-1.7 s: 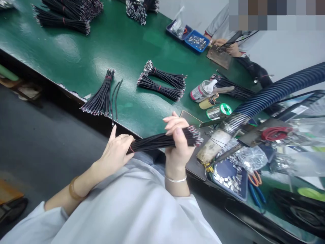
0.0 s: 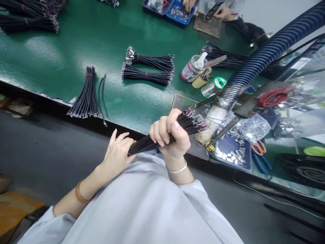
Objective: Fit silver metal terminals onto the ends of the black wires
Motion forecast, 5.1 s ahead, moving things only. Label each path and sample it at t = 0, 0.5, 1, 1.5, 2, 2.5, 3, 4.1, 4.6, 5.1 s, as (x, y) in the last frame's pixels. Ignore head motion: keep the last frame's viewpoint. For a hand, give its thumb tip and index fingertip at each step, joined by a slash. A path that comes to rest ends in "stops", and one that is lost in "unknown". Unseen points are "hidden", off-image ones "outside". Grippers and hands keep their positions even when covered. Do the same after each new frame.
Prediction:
black wire bundle with red band and silver terminals: (157, 138) (131, 130) (116, 128) (83, 61) (152, 49) (151, 43) (148, 59) stops
black wire bundle with red band and bare tips: (147, 76) (147, 76) (147, 76) (147, 76) (147, 76) (147, 76) (146, 73) (154, 124) (162, 123) (165, 123)
left hand: (131, 150)/(134, 147) (133, 150)/(127, 153) (128, 152)/(127, 150) (105, 102)/(101, 109) (151, 56)/(142, 47) (143, 47)/(144, 37) (150, 69)/(147, 61) (148, 161)/(146, 151) (150, 163)/(142, 158) (148, 160)/(141, 158)
right hand: (168, 122)/(170, 131) (133, 117)/(125, 110) (94, 133)/(98, 132) (133, 134)/(126, 117) (145, 156)/(141, 152) (145, 155)/(142, 151) (143, 153)/(139, 150) (142, 134)/(142, 134) (139, 147)/(143, 142) (155, 139)/(147, 130)

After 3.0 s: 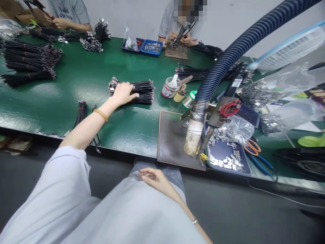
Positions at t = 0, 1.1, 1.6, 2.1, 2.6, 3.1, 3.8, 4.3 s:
black wire bundle with red band and bare tips: (132, 98) (140, 148) (145, 147) (148, 147) (143, 154) (136, 155) (125, 168) (119, 163)
left hand: (135, 95)/(131, 89) (141, 185)/(140, 174) (143, 187)/(136, 182) (141, 184)/(134, 183) (137, 182)/(132, 182) (135, 183)/(131, 182) (132, 177)/(138, 171) (131, 156)/(128, 154)
right hand: (139, 176)/(136, 172) (125, 162)/(130, 159) (120, 178)/(129, 168) (132, 168)/(130, 157) (145, 157)/(133, 141) (125, 131)/(135, 136) (112, 156)/(113, 154) (121, 147)/(128, 146)

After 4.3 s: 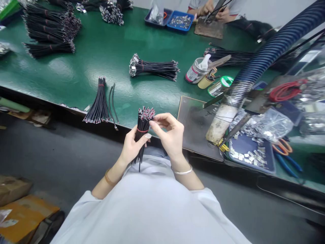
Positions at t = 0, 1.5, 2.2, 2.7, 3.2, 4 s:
black wire bundle with red band and bare tips: (142, 137) (142, 139) (142, 139) (142, 140) (127, 131) (125, 128)
left hand: (152, 133)/(147, 133) (151, 131)/(149, 135) (147, 128)/(151, 134) (151, 130)/(149, 134) (112, 107)/(126, 117) (114, 108)/(125, 116)
right hand: (147, 121)/(152, 122) (151, 121)/(153, 124) (150, 129)/(149, 129) (149, 129)/(148, 132) (149, 133)/(150, 136) (148, 136)/(144, 135)

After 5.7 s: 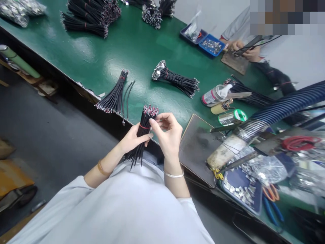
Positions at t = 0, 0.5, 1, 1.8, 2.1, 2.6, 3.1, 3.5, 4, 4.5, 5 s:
black wire bundle with red band and bare tips: (143, 135) (142, 138) (136, 134) (129, 135) (125, 137) (135, 140) (138, 142) (139, 142) stops
left hand: (157, 135)/(151, 129) (152, 132)/(150, 130) (147, 122)/(141, 129) (140, 128)/(133, 135) (138, 126)/(131, 131) (149, 128)/(141, 133) (152, 131)/(143, 132) (151, 131)/(144, 133) (152, 133)/(145, 136) stops
right hand: (150, 119)/(155, 121) (156, 121)/(157, 124) (154, 126)/(151, 130) (136, 136)/(137, 146) (147, 137)/(144, 139) (146, 130)/(142, 142) (148, 131)/(146, 143) (149, 131)/(147, 145) (154, 133)/(150, 146) stops

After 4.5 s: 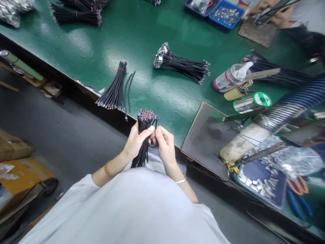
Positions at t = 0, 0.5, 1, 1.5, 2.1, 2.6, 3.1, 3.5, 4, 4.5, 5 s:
black wire bundle with red band and bare tips: (143, 139) (144, 139) (145, 138) (145, 139) (146, 139) (144, 137) (134, 134) (138, 137) (158, 128) (160, 132) (164, 134)
left hand: (156, 128)/(149, 131) (157, 127)/(149, 130) (160, 126)/(151, 131) (159, 127)/(150, 131) (158, 130)/(152, 135) (149, 133)/(146, 131) (135, 116)/(138, 123) (145, 117)/(146, 122) (161, 149)/(153, 114) (165, 150)/(155, 147) (165, 150)/(156, 148)
right hand: (156, 128)/(153, 142) (156, 128)/(154, 142) (157, 127)/(154, 141) (157, 127)/(155, 141) (156, 129)/(154, 143) (154, 135)/(150, 148) (167, 138)/(166, 139) (143, 129)/(141, 130) (158, 122)/(156, 115) (154, 123)/(159, 115) (188, 126)/(169, 108)

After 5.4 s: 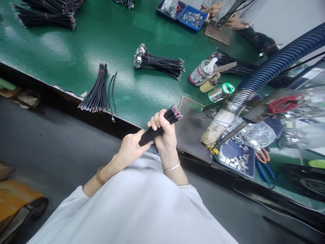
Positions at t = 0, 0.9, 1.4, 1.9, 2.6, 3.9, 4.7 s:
black wire bundle with red band and bare tips: (156, 129) (116, 124) (167, 126) (153, 124) (155, 122) (174, 121) (175, 123)
left hand: (151, 141)/(146, 141) (132, 117)/(132, 109) (139, 144)/(137, 137) (149, 139)/(145, 137) (153, 116)/(146, 119) (179, 117)/(170, 117) (179, 118)/(171, 116)
right hand: (155, 114)/(160, 120) (129, 156)/(125, 143) (183, 122)/(169, 114) (148, 130)/(144, 126) (165, 124)/(160, 123) (244, 129)/(235, 119) (236, 166)/(237, 155)

